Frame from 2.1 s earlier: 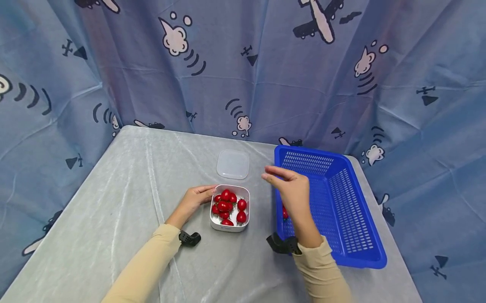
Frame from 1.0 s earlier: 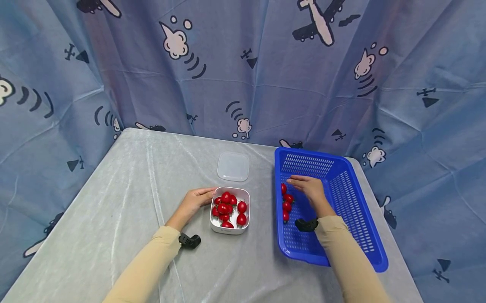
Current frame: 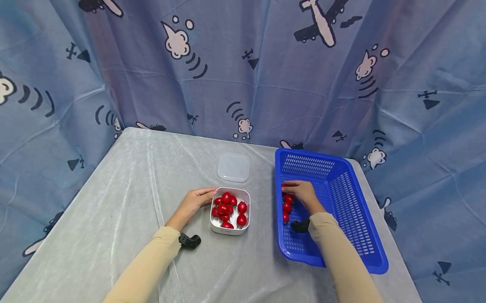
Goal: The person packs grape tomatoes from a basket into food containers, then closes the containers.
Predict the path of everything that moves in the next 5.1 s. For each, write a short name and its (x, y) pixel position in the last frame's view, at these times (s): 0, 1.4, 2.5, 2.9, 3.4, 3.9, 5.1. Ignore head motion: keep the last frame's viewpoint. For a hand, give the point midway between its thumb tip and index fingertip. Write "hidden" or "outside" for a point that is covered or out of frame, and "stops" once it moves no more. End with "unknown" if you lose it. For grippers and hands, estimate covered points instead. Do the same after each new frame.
red grape tomato: (285, 189) (244, 191) (218, 220) stops
right hand: (290, 185) (254, 188) (230, 210) (244, 195) (293, 173) (303, 182) (297, 194)

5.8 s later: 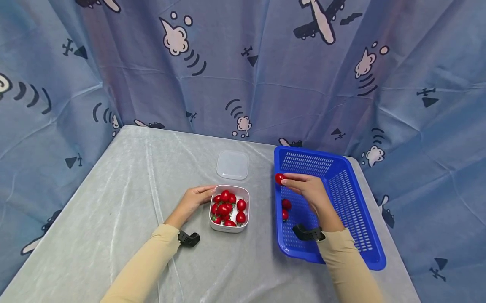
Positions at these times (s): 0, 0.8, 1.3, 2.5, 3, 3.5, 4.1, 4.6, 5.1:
red grape tomato: (279, 178) (238, 187) (226, 200) (218, 200) stops
red grape tomato: (286, 205) (286, 205) (286, 205) (286, 205) (286, 205) (286, 203) (290, 193) (273, 188) (245, 194)
right hand: (291, 177) (249, 187) (235, 199) (292, 187) (297, 193) (293, 199) (297, 190) (283, 185) (253, 194)

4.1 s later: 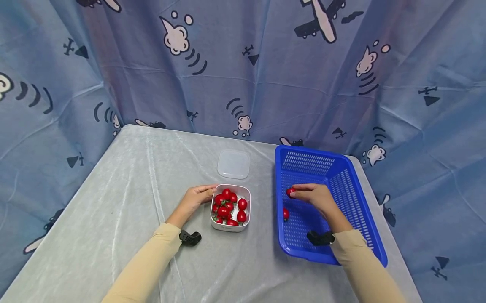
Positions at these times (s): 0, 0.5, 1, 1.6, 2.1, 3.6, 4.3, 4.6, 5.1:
red grape tomato: (291, 192) (275, 187) (246, 193) (229, 213) (226, 220) stops
red grape tomato: (286, 214) (286, 214) (286, 214) (286, 214) (286, 214) (286, 212) (286, 211) (288, 208) (289, 189)
right hand: (298, 189) (284, 184) (254, 193) (237, 211) (245, 205) (292, 209) (290, 213) (294, 206) (298, 187)

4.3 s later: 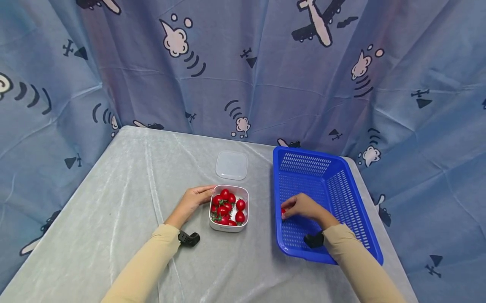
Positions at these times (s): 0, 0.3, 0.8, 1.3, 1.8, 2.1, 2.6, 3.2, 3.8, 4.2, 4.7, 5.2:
red grape tomato: (284, 211) (286, 208) (287, 189) (252, 188) (238, 196) (233, 198) stops
translucent square plastic lid: (232, 165) (232, 165) (232, 165) (232, 165) (232, 165) (232, 165) (232, 165) (232, 165) (230, 166) (229, 157) (233, 164) (236, 181)
left hand: (223, 189) (224, 189) (224, 188) (224, 189) (224, 189) (224, 188) (224, 189) (224, 164) (227, 165) (223, 158) (223, 166) (226, 177)
right hand: (288, 213) (292, 206) (295, 187) (261, 186) (244, 195) (238, 198) (241, 185) (258, 166) (253, 169) (254, 161) (262, 161) (258, 187)

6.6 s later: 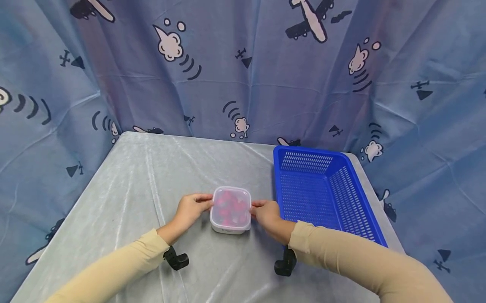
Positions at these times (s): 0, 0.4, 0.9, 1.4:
left hand: (222, 200) (223, 198) (225, 189) (218, 213)
right hand: (258, 207) (256, 203) (256, 196) (253, 221)

